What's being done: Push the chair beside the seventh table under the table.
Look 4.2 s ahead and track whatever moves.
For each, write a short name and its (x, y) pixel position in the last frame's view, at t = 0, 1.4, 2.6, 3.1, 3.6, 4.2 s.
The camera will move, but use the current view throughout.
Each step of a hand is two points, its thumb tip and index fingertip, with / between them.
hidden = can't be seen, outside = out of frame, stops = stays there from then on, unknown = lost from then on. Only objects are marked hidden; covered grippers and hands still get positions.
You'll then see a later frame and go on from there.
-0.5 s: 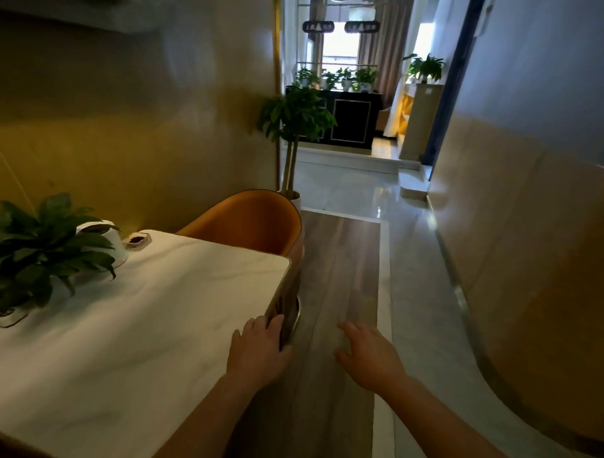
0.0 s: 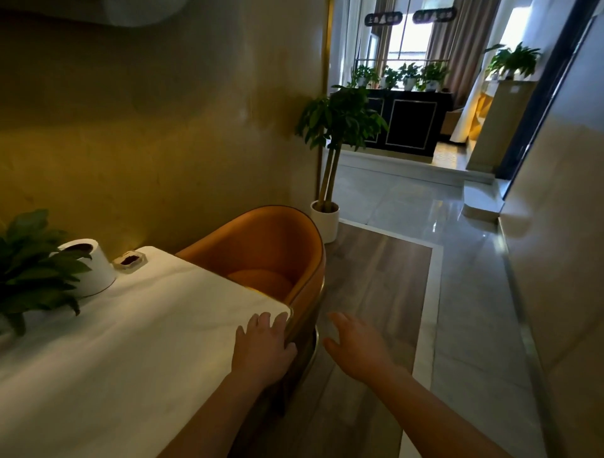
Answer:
left hand: (295, 337)/(284, 308) (323, 206)/(312, 203) (286, 205)/(279, 214) (294, 219)/(293, 230) (294, 213)/(292, 223) (294, 212)/(291, 222)
right hand: (321, 334)/(326, 305) (332, 194)/(327, 191) (284, 208)/(281, 212) (283, 212)/(282, 215) (284, 210)/(283, 206) (284, 205)/(280, 211)

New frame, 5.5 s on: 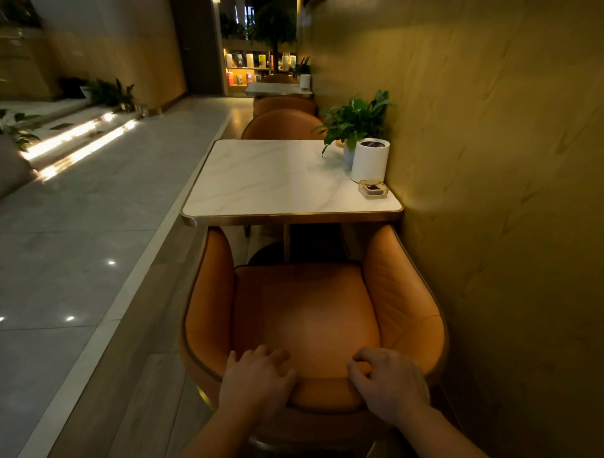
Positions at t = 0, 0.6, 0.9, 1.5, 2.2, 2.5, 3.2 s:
left hand: (296, 362)/(290, 351) (299, 370)/(292, 360) (303, 367)/(296, 356) (300, 357)/(294, 344) (298, 351)/(289, 322) (297, 351)/(289, 328) (283, 356)/(273, 348)
right hand: (345, 354)/(350, 349) (351, 350)/(353, 332) (353, 349)/(352, 330) (349, 346)/(355, 327) (348, 344)/(356, 322) (350, 343)/(358, 321) (352, 346)/(358, 338)

